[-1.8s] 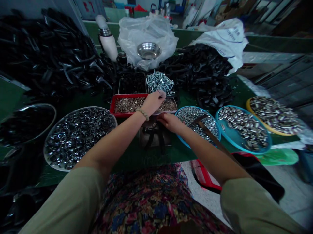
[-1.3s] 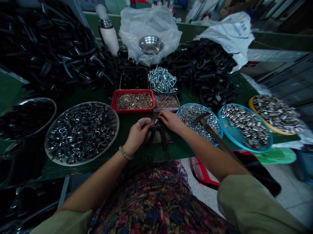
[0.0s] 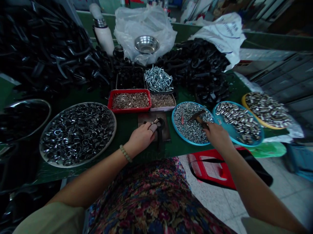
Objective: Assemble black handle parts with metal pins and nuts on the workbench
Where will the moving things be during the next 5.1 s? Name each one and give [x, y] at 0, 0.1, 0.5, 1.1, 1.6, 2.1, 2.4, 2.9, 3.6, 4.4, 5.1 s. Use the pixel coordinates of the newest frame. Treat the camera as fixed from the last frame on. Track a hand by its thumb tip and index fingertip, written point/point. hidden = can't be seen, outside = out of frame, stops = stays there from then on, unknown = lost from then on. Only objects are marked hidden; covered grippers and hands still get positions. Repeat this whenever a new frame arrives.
wooden-handled hammer: [204, 125] [201, 123] [170, 119] [169, 120] [184, 120] [188, 123] [185, 124] [183, 126] [171, 130] [210, 135] [210, 135]
black two-handled plier assembly: [156, 128] [157, 128] [157, 126] [157, 127] [155, 128] [161, 127] [160, 127] [161, 128] [157, 129] [155, 129] [161, 135]
left hand: [154, 134]/[156, 129] [153, 134]/[155, 129] [153, 134]/[155, 130] [152, 131]/[153, 125] [160, 98]/[160, 100] [161, 118]/[162, 118] [159, 126]/[157, 125] [157, 129]/[158, 127] [146, 143]/[151, 134] [41, 121]/[38, 118] [116, 119]/[115, 116]
right hand: [205, 128]/[206, 123] [202, 128]/[201, 121] [174, 124]/[169, 112] [172, 128]/[167, 116] [184, 129]/[182, 116] [187, 130]/[185, 120] [184, 131]/[182, 121] [182, 134]/[180, 124] [172, 137]/[168, 124] [161, 138]/[169, 140] [170, 132]/[170, 142]

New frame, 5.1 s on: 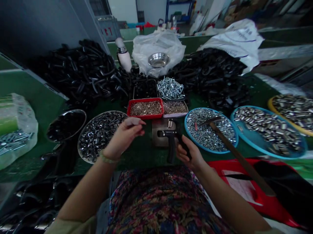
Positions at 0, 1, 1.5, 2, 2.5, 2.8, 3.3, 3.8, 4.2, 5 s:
black two-handled plier assembly: [173, 138] [169, 134] [56, 147] [43, 155] [54, 152] stops
silver bolt: hidden hidden hidden [171, 89] [177, 128] [179, 126] [182, 127] [174, 128] [172, 137] [163, 137]
small black cap: hidden hidden hidden hidden hidden hidden hidden [170, 123] [169, 139] [166, 144]
left hand: [135, 123]/[134, 121] [158, 145]/[158, 141] [64, 149]/[64, 142] [50, 147]/[39, 139] [142, 94]/[140, 94] [144, 95]/[142, 92] [145, 92]/[145, 89] [171, 124]/[170, 120] [168, 140]/[168, 134] [123, 125]/[124, 125]
right hand: [182, 135]/[183, 145] [177, 143]/[175, 135] [158, 97]/[163, 102] [171, 93]/[172, 94] [178, 129]/[176, 127] [181, 128]/[179, 125] [185, 130]/[183, 126] [174, 129]/[170, 126] [175, 134]/[173, 134] [167, 146]/[163, 143]

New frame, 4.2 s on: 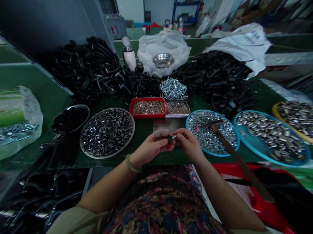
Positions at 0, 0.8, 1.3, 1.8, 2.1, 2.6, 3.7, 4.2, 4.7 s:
silver bolt: [174, 136] [164, 136] [190, 139] [232, 141] [219, 146] [199, 139] [173, 126] [178, 122] [171, 119]
small black cap: [170, 138] [166, 143] [197, 146] [232, 148] [223, 149] [204, 147] [178, 132] [182, 126] [176, 123]
left hand: [170, 139]/[170, 133] [126, 122]/[126, 122] [193, 139]/[185, 129] [205, 137]/[207, 134] [207, 139]/[207, 140] [197, 135]/[196, 131] [147, 109]/[155, 103] [87, 87]/[84, 86] [96, 95]/[97, 93]
right hand: [176, 134]/[174, 133] [167, 145]/[164, 141] [195, 152]/[192, 140] [231, 152]/[234, 147] [224, 152]/[224, 147] [206, 150]/[203, 145] [179, 132]/[178, 129] [183, 126]/[183, 124] [176, 123]/[175, 121]

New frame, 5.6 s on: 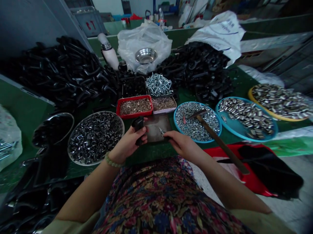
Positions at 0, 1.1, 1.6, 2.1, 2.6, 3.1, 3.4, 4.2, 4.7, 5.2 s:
wooden-handled hammer: [215, 136] [215, 136] [215, 136] [215, 136] [215, 136] [215, 136] [215, 136] [215, 136] [204, 122] [169, 123]
silver bolt: [161, 132] [161, 135] [162, 138] [164, 145] [160, 137] hidden hidden hidden hidden hidden
black lever handle: [138, 127] [152, 136] [152, 139] [156, 142] [152, 135] [141, 130] [154, 132] stops
left hand: [147, 129]/[146, 117] [158, 132]/[153, 128] [161, 136]/[156, 131] [163, 151]/[160, 133] [157, 139]/[153, 129] [149, 135]/[147, 119] [157, 136]/[160, 128] [155, 137]/[154, 125] [156, 136]/[154, 125] [156, 136]/[153, 123]
right hand: [170, 140]/[162, 136] [166, 140]/[164, 137] [168, 148]/[164, 143] [167, 147]/[165, 140] [161, 138]/[161, 133] [148, 120]/[149, 119] [140, 102]/[139, 103] [158, 123]/[158, 125] [196, 122]/[200, 116] [166, 128]/[162, 123]

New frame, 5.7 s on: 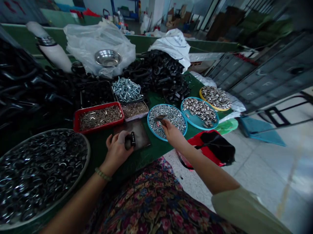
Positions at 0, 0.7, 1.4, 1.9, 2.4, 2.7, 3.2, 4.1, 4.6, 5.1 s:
wooden-handled hammer: [165, 125] [174, 125] [179, 131] stops
black lever handle: [130, 140] [127, 133] [126, 136] [121, 135] [125, 135] [126, 133] [131, 140] [129, 147] [126, 145] [123, 143]
black handle with curved jaw: hidden hidden hidden hidden hidden hidden [175, 89] [139, 148] [132, 138] [133, 139]
shiny metal sleeve: hidden hidden [161, 122] [125, 133] [131, 132] [121, 127] [125, 128] hidden hidden [130, 136]
left hand: [131, 145]/[130, 134] [122, 129]/[131, 126] [129, 128]/[122, 124] [128, 136]/[116, 123] [133, 135]/[127, 124] [128, 129]/[128, 126] [129, 131]/[130, 132] [131, 139]/[131, 136] [125, 148]/[131, 140] [104, 112]/[107, 110]
right hand: [162, 127]/[160, 121] [174, 121]/[174, 117] [161, 121]/[161, 120] [127, 131]/[127, 129] [129, 132]/[128, 132] [157, 104]/[153, 99] [180, 86]/[172, 88] [129, 130]/[134, 140] [109, 113]/[109, 113] [121, 115]/[117, 116]

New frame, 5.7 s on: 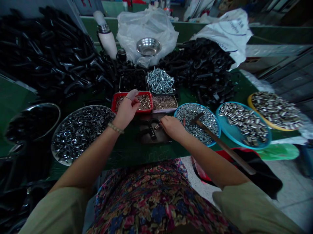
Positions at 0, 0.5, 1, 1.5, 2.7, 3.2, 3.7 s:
wooden-handled hammer: [216, 139] [216, 139] [216, 139] [196, 124] [206, 126] stops
black handle with curved jaw: [156, 129] [153, 130] [155, 131] [155, 130] [158, 134] stops
left hand: [139, 105]/[140, 95] [145, 124]/[146, 112] [149, 124]/[155, 114] [147, 133]/[152, 128] [153, 132]/[155, 134] [162, 99]/[162, 102] [164, 98]/[164, 100]
right hand: [161, 123]/[161, 124] [152, 142]/[148, 115] [156, 140]/[156, 113] [189, 126]/[188, 120] [163, 125]/[160, 124] [167, 101]/[166, 102] [169, 106]/[166, 105]

